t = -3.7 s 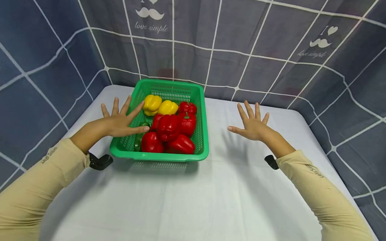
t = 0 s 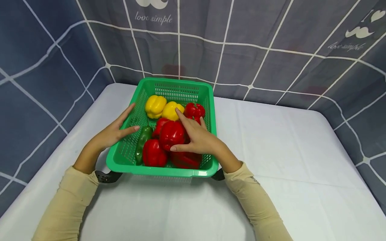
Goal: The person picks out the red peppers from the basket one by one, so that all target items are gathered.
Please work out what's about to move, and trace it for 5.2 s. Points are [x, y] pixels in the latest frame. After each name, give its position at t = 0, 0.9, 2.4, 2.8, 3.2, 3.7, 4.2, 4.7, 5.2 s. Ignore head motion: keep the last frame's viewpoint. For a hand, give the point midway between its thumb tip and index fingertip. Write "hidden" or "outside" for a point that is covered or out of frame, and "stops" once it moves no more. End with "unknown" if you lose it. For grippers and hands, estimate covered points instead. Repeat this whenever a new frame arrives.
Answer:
red bell pepper: [172, 135] [177, 132] [223, 102] [226, 103] [231, 103] [230, 107] [227, 113] [224, 118] [222, 120]
right hand: [171, 128] [175, 132] [224, 101] unknown

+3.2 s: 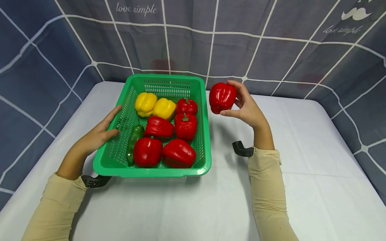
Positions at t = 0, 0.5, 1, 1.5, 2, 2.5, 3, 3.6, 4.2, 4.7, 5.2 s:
red bell pepper: [222, 98] [222, 102] [220, 108] [217, 113] [215, 115] stops
right hand: [224, 96] [224, 101] [220, 107] [216, 112] [214, 114] [217, 115] [220, 116] [221, 116] unknown

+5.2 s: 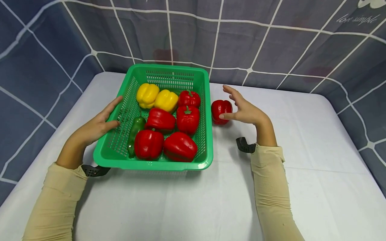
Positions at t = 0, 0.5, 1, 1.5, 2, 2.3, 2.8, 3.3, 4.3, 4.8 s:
red bell pepper: [188, 119] [188, 119] [188, 119] [188, 119] [188, 119] [183, 122] [179, 122] [177, 121] [176, 118] [177, 114]
right hand: [221, 100] [214, 101] [197, 107] [184, 124] [185, 125] [184, 124] [179, 123] [176, 122] [176, 118] [176, 114]

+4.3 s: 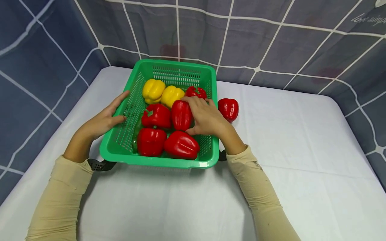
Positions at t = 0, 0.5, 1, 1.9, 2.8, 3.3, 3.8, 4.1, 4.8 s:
red bell pepper: [182, 115] [183, 111] [186, 111] [206, 105] [227, 103] [241, 102] [254, 103] [259, 105] [254, 109]
right hand: [181, 116] [182, 111] [185, 111] [206, 105] [228, 103] [241, 101] [257, 102] [261, 104] [256, 108]

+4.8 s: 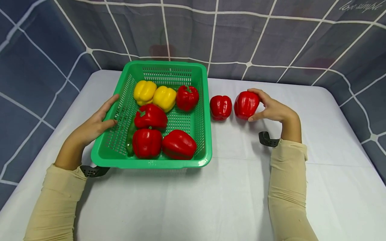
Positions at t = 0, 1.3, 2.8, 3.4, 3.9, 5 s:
red bell pepper: [246, 105] [244, 109] [240, 110] stops
right hand: [249, 104] [245, 107] [245, 103] [241, 101] [230, 102] [186, 123]

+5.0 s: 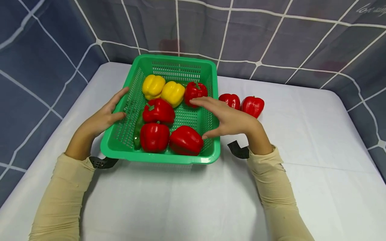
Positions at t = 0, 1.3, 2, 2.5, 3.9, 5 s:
red bell pepper: [186, 141] [183, 142] [185, 140] [184, 128] [231, 98] [271, 96]
right hand: [196, 120] [183, 141] [182, 138] [183, 124] [235, 89] [277, 88]

